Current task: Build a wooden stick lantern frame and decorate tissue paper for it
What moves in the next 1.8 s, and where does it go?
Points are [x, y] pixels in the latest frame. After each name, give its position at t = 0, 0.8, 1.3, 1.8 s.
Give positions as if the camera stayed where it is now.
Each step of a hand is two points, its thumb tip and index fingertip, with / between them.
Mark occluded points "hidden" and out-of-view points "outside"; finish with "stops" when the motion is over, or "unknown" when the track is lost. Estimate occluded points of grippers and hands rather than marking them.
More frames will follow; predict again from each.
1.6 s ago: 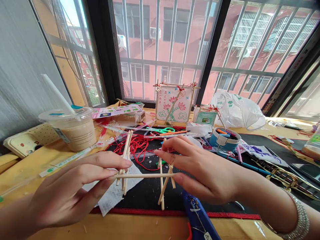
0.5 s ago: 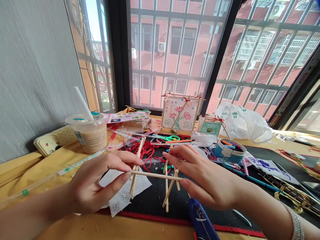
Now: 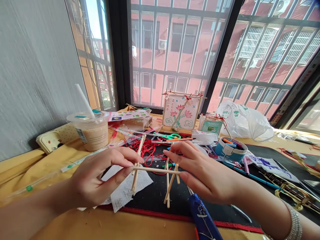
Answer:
left hand: [123, 168]/[132, 171] [124, 168]/[133, 166] [131, 174]/[138, 160] [132, 169]/[139, 155]
right hand: [178, 174]/[163, 158] [176, 182]/[162, 154] [175, 173]/[164, 153] [179, 155]/[171, 134]

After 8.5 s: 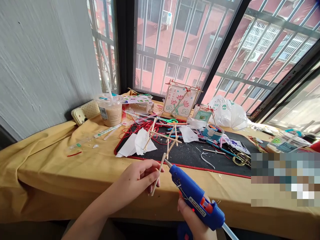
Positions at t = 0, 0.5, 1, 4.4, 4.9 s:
single wooden stick: [158, 174] [158, 175] [158, 174] [152, 164] [151, 163]
left hand: [163, 172]/[164, 176] [163, 172]/[164, 175] [163, 172]/[163, 175] [154, 161]/[155, 166] [153, 161]/[154, 166]
right hand: [180, 196]/[181, 200] [180, 196]/[182, 192] [178, 200]/[181, 194] unknown

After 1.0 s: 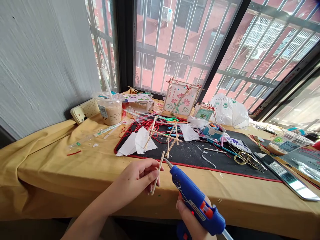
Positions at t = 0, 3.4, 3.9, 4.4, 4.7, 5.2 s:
blue hot glue gun: [197, 199] hidden hidden [201, 197] [189, 171] [171, 166]
single wooden stick: [158, 173] [152, 163] [151, 162] [148, 162] [148, 160] [132, 142]
left hand: [163, 171]/[163, 174] [154, 160]/[155, 165] [153, 160]/[154, 165] [151, 157]/[153, 161] [151, 153]/[152, 159] [134, 138]/[139, 140]

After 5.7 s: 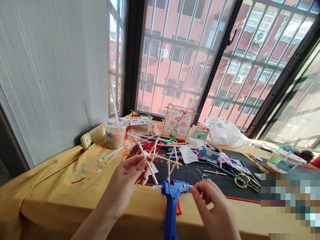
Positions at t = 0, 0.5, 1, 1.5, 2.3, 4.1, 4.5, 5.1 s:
blue hot glue gun: [173, 198] [173, 198] [173, 198] [173, 198] hidden hidden [106, 175] [111, 171]
single wooden stick: [147, 162] [167, 145] [177, 133] [180, 135] [173, 139] [168, 141] [170, 139] [170, 142]
left hand: [149, 160]/[152, 163] [171, 145]/[175, 149] [168, 130]/[170, 126] [158, 139]/[158, 144] [159, 141]/[159, 144] unknown
right hand: [191, 185]/[193, 196] [171, 147]/[166, 155] [176, 134]/[176, 137] [179, 136]/[179, 137] [172, 140]/[172, 141] [171, 144]/[170, 145] [172, 141]/[171, 142] [171, 145]/[171, 147]

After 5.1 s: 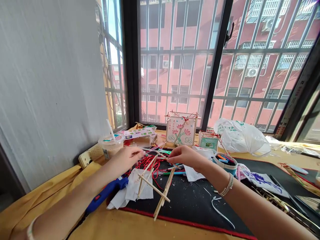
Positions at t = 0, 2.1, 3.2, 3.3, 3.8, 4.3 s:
left hand: [145, 153]/[144, 157] [159, 158]/[156, 156] [158, 157]/[155, 155] [157, 157]/[154, 155] [154, 157]/[154, 155] unknown
right hand: [166, 162]/[168, 163] [168, 164]/[168, 165] [169, 163]/[167, 165] [172, 162]/[167, 165] [175, 168]/[169, 166] [169, 175]/[169, 165]

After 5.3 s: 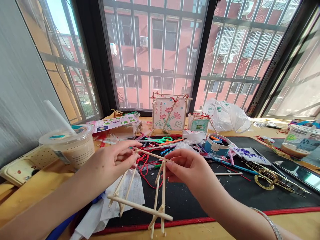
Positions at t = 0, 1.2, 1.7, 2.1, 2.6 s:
wooden stick lantern frame: [142, 193] [145, 202] [146, 203] [150, 188] [150, 186]
single wooden stick: [151, 155] [159, 160] [158, 161] [152, 152] [153, 152]
left hand: [141, 154]/[141, 146] [159, 162]/[158, 163] [160, 161]/[157, 164] unknown
right hand: [163, 160]/[163, 161] [161, 163]/[160, 166] [161, 164]/[158, 166] [165, 155]/[165, 154] [166, 156]/[169, 159]

